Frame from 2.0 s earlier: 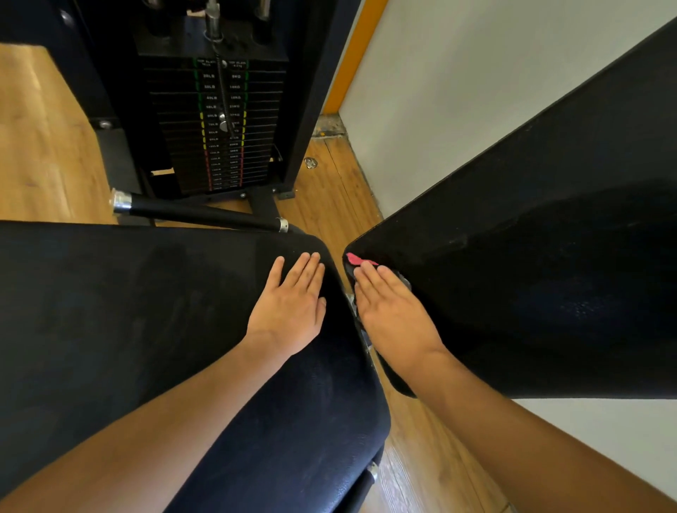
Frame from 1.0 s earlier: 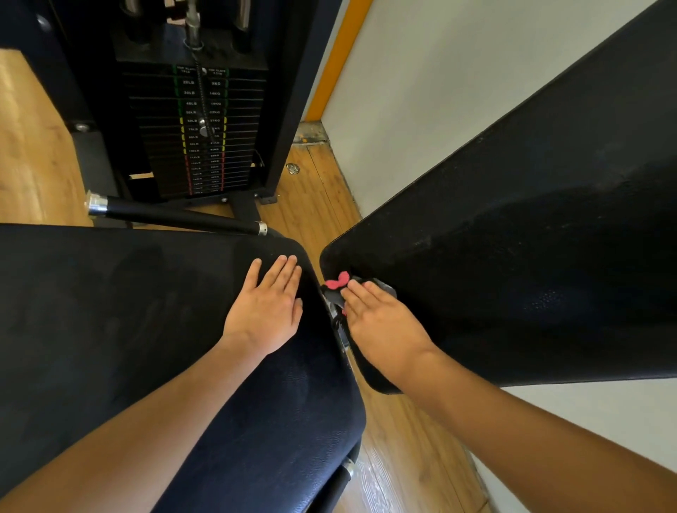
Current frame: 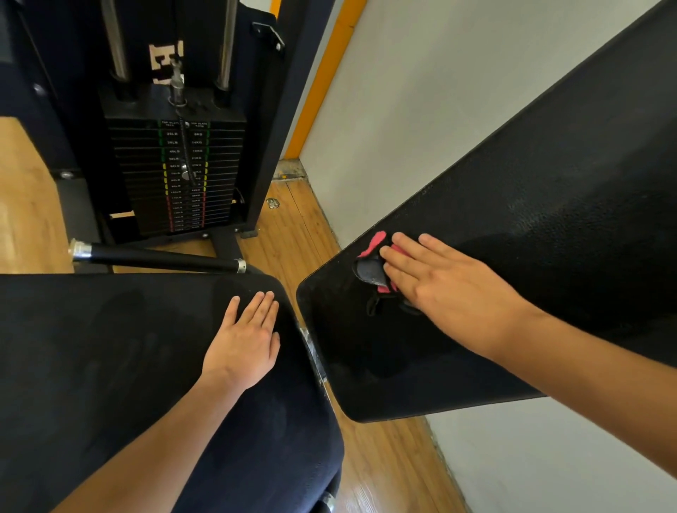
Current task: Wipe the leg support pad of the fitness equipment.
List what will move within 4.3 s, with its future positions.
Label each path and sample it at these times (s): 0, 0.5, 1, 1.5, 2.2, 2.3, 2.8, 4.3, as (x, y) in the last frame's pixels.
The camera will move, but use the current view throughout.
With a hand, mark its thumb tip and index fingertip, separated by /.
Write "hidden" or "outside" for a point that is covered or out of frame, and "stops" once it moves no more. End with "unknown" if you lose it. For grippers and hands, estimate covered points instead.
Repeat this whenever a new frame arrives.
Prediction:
pink and gray rag: (381, 271) (329, 274) (316, 274) (404, 245) (647, 130) (674, 113) (494, 187) (439, 325)
left hand: (279, 329)/(275, 297) (278, 328)/(275, 297) (278, 327)/(276, 295) (275, 337)/(267, 313) (271, 340)/(261, 317) (270, 340)/(260, 317) (272, 336)/(264, 311) (300, 414)/(289, 378)
right hand: (415, 287)/(376, 252) (338, 301)/(317, 270) (323, 307)/(311, 282) (425, 265)/(394, 238) outside/(667, 110) outside (549, 236)/(516, 187) (478, 332)/(450, 279)

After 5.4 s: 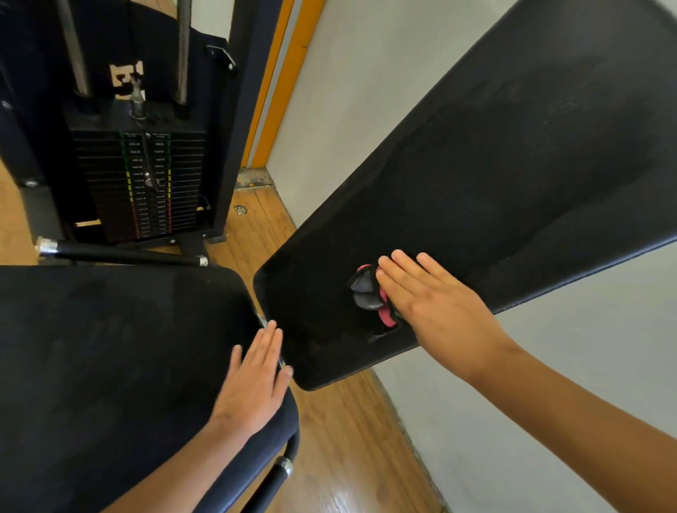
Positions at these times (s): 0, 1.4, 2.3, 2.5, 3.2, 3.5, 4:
pink and gray rag: (377, 296) (556, 159) (626, 150) (588, 178) (546, 47) (466, 111) outside
left hand: (284, 364)/(274, 329) (431, 273)/(405, 235) (430, 272)/(404, 235) (432, 272)/(406, 234) (439, 272)/(408, 229) (435, 269)/(412, 221) outside/(243, 14)
right hand: (419, 310)/(381, 269) (592, 207)/(549, 166) outside/(624, 134) (637, 207)/(575, 170) (567, 80)/(554, 8) (475, 131)/(449, 59) outside

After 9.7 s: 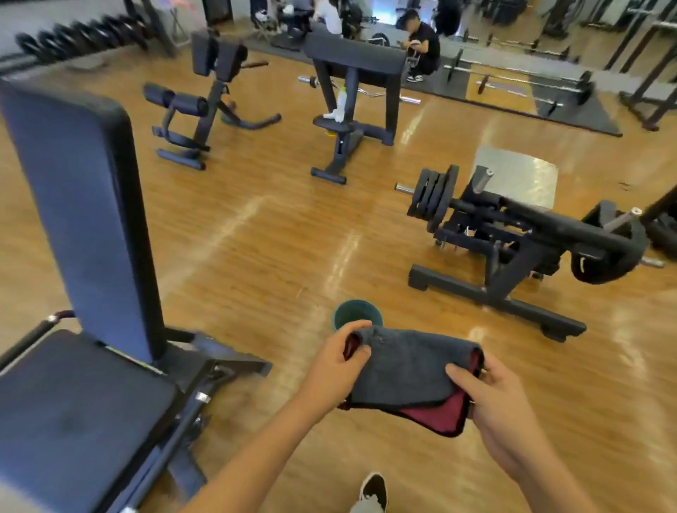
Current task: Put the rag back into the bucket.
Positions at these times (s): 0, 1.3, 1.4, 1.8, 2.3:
pink and gray rag: (410, 377) (404, 281) (404, 293) (395, 306) (378, 341)
left hand: (368, 343)/(376, 322) (378, 283)/(371, 276) (381, 298)/(372, 292) (373, 343)/(366, 337) (367, 357)/(358, 350)
right hand: (449, 367)/(443, 347) (408, 274)/(402, 272) (408, 286)/(402, 285) (391, 304)/(390, 306) (387, 357)/(372, 348)

